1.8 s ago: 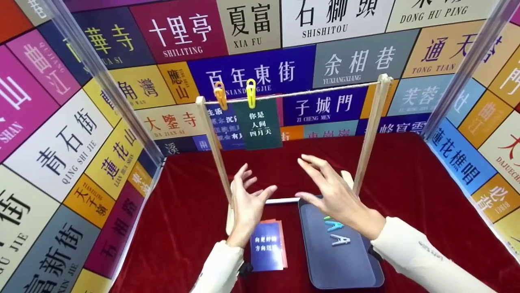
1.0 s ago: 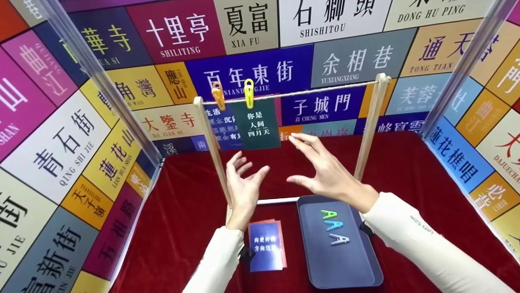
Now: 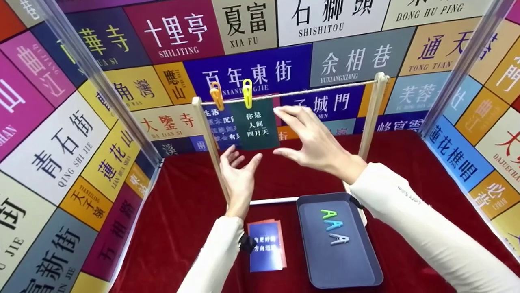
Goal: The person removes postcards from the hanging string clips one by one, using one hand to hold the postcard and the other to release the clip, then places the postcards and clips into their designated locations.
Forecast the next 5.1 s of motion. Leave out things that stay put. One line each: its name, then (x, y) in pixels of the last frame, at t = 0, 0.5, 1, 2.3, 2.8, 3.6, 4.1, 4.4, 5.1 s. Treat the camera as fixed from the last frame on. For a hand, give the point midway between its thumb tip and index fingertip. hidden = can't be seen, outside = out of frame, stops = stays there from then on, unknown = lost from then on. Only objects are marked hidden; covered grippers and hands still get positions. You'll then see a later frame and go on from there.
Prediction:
right hand: (279, 128) (271, 115) (260, 95) (248, 84) (248, 84) (250, 89) (251, 87) (252, 87) (258, 82)

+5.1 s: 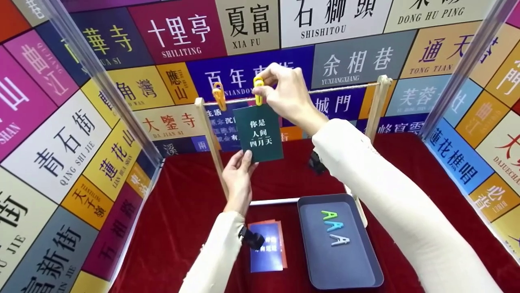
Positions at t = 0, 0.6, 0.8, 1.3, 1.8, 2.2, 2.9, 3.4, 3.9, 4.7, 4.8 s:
dark green postcard: (258, 133) (260, 135) (257, 135) (256, 135) (252, 135) (252, 134) (250, 134) (252, 135) (253, 140) (255, 148) (255, 148)
yellow clothespin: (258, 90) (264, 84) (268, 81) (275, 81) (288, 81) (289, 88) (294, 101) (297, 110) (300, 120) (302, 141) (303, 143)
left hand: (255, 148) (255, 149) (253, 150) (252, 151) (249, 151) (249, 150) (245, 151) (246, 153) (248, 155) (246, 163) (246, 164)
right hand: (261, 82) (266, 77) (269, 76) (276, 74) (288, 75) (290, 86) (296, 98) (298, 107) (302, 117) (304, 137) (304, 139)

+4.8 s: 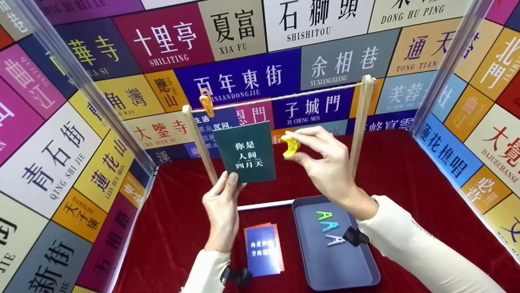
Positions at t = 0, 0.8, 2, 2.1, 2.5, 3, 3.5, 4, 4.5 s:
dark green postcard: (245, 153) (249, 164) (254, 175) (255, 175) (257, 178) (261, 181) (262, 183) (260, 187) (257, 190)
yellow clothespin: (290, 146) (300, 165) (309, 182) (309, 183) (311, 188) (314, 193) (317, 199) (318, 204) (322, 207)
left hand: (237, 169) (241, 176) (246, 185) (246, 186) (248, 188) (252, 190) (252, 192) (251, 193) (253, 197)
right hand: (291, 142) (301, 161) (310, 177) (312, 178) (312, 184) (317, 186) (318, 191) (321, 197) (325, 200)

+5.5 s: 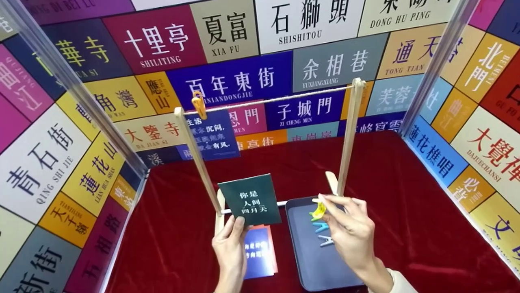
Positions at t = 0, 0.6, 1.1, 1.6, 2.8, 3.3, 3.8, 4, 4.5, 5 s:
dark green postcard: (250, 201) (251, 206) (253, 209) (255, 214) (258, 227) (259, 229) (257, 234) (256, 236) (255, 242) (253, 246)
yellow clothespin: (318, 210) (318, 215) (317, 222) (317, 228) (316, 239) (318, 242) (319, 245) (320, 247) (323, 248) (325, 250)
left hand: (245, 209) (245, 214) (245, 221) (247, 226) (251, 239) (252, 243) (251, 248) (251, 249) (251, 254) (249, 258)
right hand: (323, 202) (322, 209) (321, 215) (321, 221) (317, 231) (320, 235) (320, 237) (320, 239) (325, 241) (327, 241)

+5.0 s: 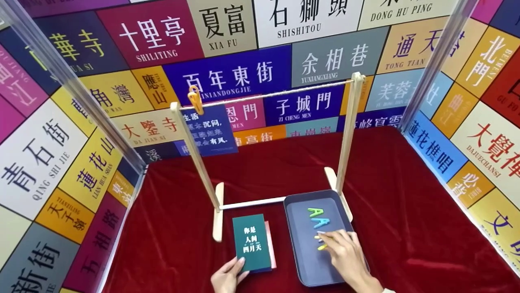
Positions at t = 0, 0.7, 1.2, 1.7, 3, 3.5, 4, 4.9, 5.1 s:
left hand: (248, 254) (245, 257) (245, 256) (245, 256) (245, 258) (246, 258) (244, 249) (230, 235) (231, 229)
right hand: (325, 237) (326, 240) (328, 241) (327, 243) (327, 243) (325, 243) (318, 235) (319, 220) (315, 214)

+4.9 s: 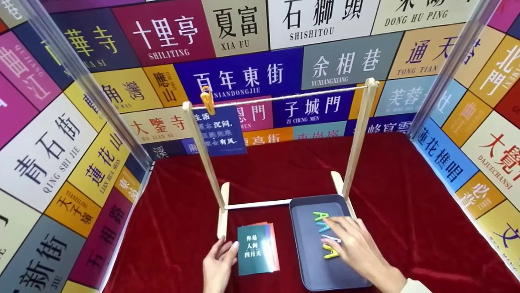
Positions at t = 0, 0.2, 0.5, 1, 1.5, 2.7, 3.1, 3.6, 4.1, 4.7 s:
left hand: (235, 235) (237, 230) (238, 224) (241, 214) (246, 201) (241, 189) (240, 183) (238, 174) (237, 166) (234, 156)
right hand: (326, 225) (322, 219) (318, 213) (302, 202) (286, 199) (270, 185) (266, 173) (258, 167) (247, 153) (231, 135)

